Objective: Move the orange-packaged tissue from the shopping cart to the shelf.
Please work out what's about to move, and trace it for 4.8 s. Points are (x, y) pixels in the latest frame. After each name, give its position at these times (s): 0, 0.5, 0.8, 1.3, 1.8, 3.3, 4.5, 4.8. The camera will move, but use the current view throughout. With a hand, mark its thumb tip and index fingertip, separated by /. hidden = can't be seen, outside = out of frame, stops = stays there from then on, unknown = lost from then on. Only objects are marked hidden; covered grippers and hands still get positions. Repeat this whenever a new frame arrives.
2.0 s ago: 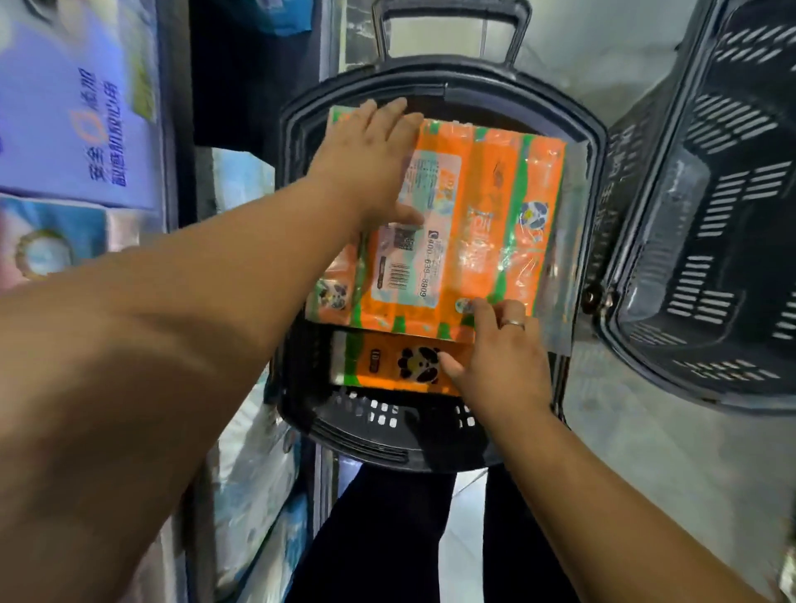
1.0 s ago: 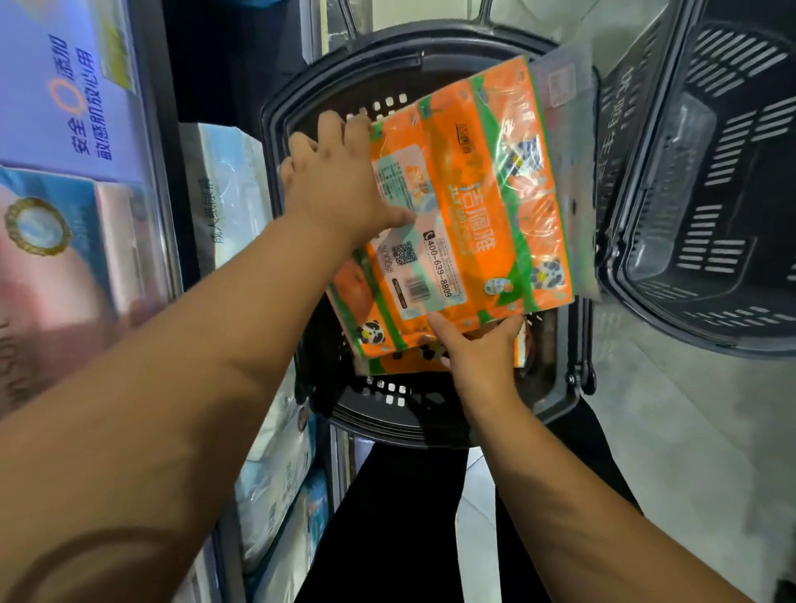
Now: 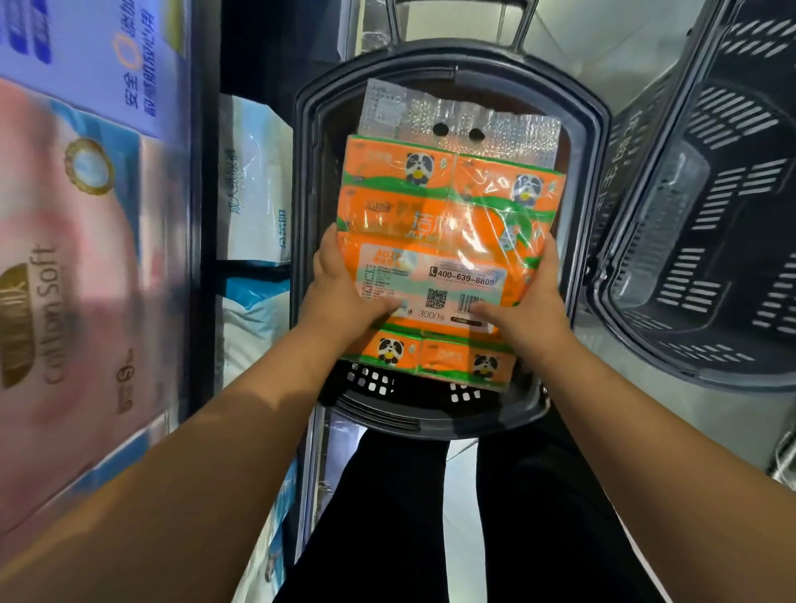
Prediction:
orange panda tissue pack: (443, 255) (408, 315) hidden hidden hidden hidden hidden hidden
left hand: (397, 301)/(329, 223) (372, 426)/(135, 332) unknown
right hand: (469, 313)/(536, 226) (549, 358)/(647, 89) unknown

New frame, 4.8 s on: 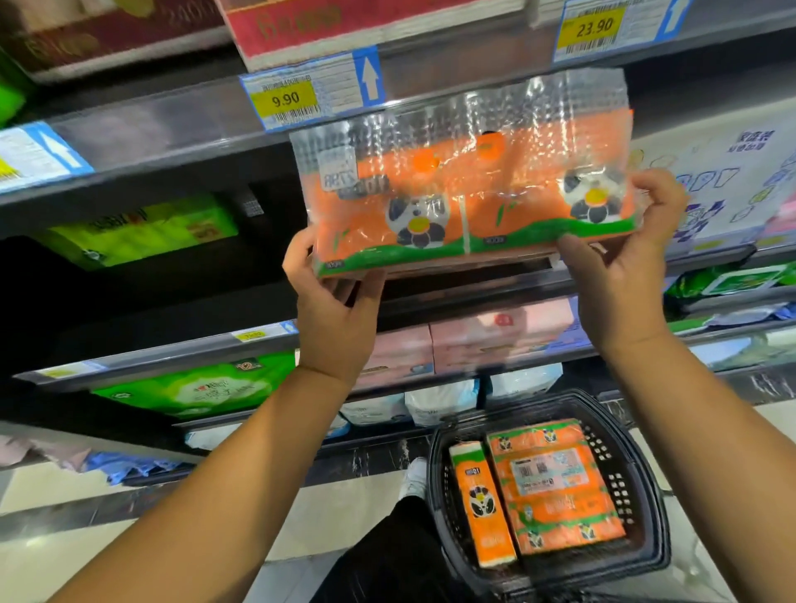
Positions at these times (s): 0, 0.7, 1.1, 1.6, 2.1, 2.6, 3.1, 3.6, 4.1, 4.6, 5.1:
orange panda tissue pack: (470, 193) (448, 203) (451, 185) (465, 186) (470, 193) stops
orange panda tissue pack: (483, 504) (483, 504) (483, 504) (483, 504) (483, 504) (483, 504) (483, 504) (478, 500) (478, 500) (477, 502) (508, 489)
left hand: (375, 266)/(321, 222) (399, 246)/(353, 215) (400, 223)/(364, 195) (413, 225)/(363, 195) (423, 281)/(395, 227) (516, 429)/(531, 385) (477, 479)/(507, 458) (463, 484)/(498, 487) (463, 485)/(495, 485) (454, 488)/(490, 484) (473, 474)/(509, 456)
right hand: (557, 224)/(611, 186) (486, 222)/(532, 178) (517, 212)/(530, 194) (510, 227)/(510, 229) (507, 292)/(522, 258) (571, 456)/(596, 428) (493, 514)/(533, 505) (471, 528)/(508, 518) (475, 531)/(512, 517) (465, 538)/(512, 523) (508, 534)/(568, 521)

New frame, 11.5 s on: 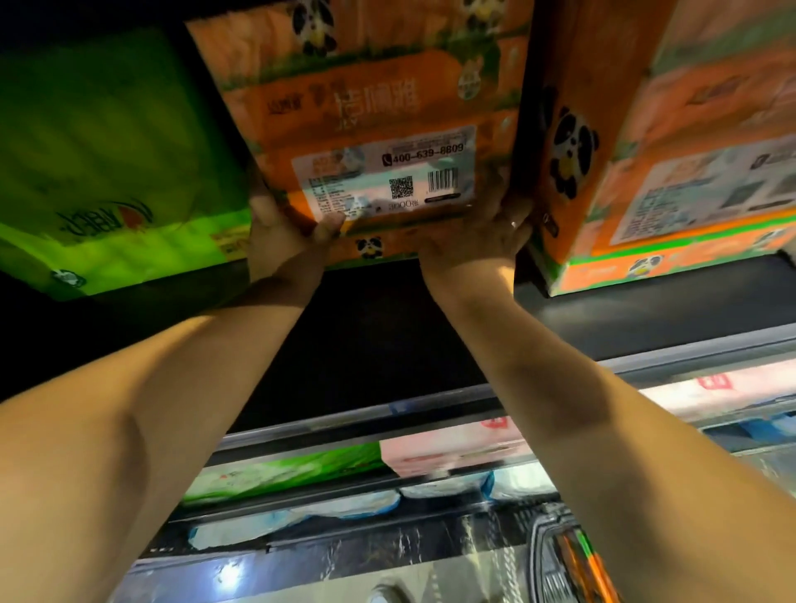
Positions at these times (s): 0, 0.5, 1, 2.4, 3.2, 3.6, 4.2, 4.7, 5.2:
orange panda tissue pack: (379, 131) (382, 113) (392, 115) (403, 182) stops
left hand: (337, 208)/(277, 179) (342, 202)/(274, 147) (333, 191)/(281, 128) outside (690, 573)/(720, 540) (693, 587)/(757, 568) outside/(763, 558) outside outside
right hand: (426, 222)/(474, 176) (424, 250)/(423, 180) (440, 232)/(422, 167) outside outside outside outside outside outside

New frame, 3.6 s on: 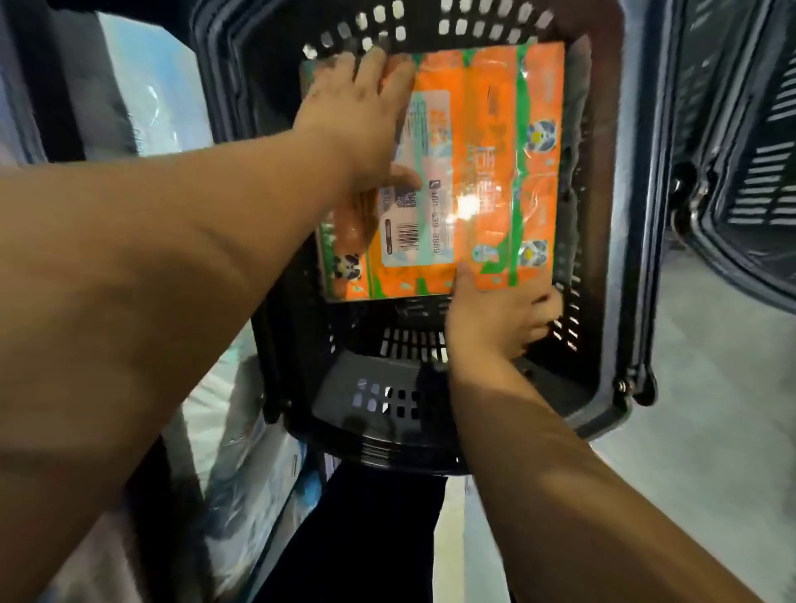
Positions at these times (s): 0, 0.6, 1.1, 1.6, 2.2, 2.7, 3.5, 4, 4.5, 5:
orange panda tissue pack: (442, 174) (454, 190) (664, 299) hidden hidden hidden hidden hidden hidden hidden
left hand: (413, 180)/(400, 54) (428, 184)/(372, 52) (483, 287)/(258, 109) unknown
right hand: (461, 261)/(539, 262) (454, 283)/(545, 279) (688, 439)/outside unknown

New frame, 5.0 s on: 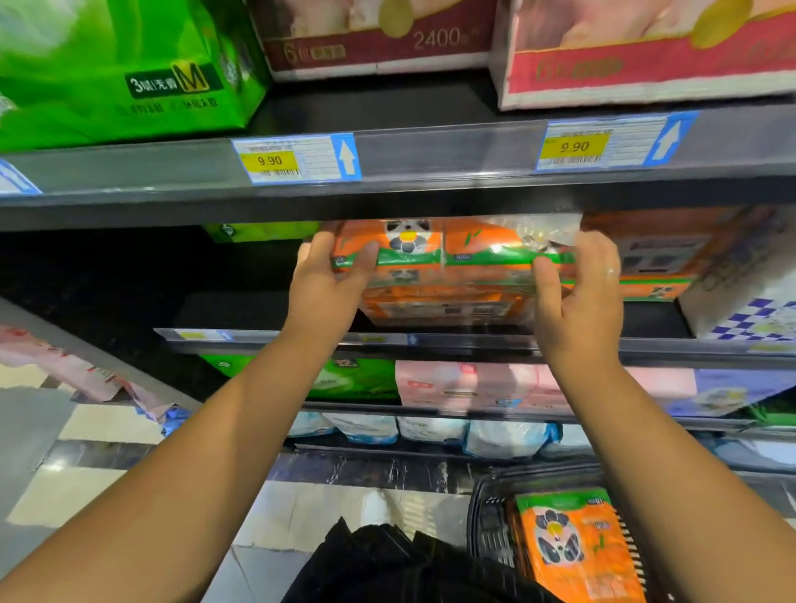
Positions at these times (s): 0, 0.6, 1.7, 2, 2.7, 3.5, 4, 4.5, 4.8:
orange panda tissue pack: (450, 267) (446, 264) (442, 250) (443, 242) (440, 231) (458, 228) hidden hidden hidden
left hand: (372, 240)/(359, 235) (399, 268)/(338, 218) (392, 262)/(361, 224) unknown
right hand: (544, 256)/(560, 240) (496, 273)/(564, 221) (478, 284)/(490, 277) (458, 288)/(482, 249) (447, 286)/(481, 240) (525, 377)/(550, 333) (637, 591)/(678, 560) (592, 573)/(633, 574) (599, 549)/(641, 550)

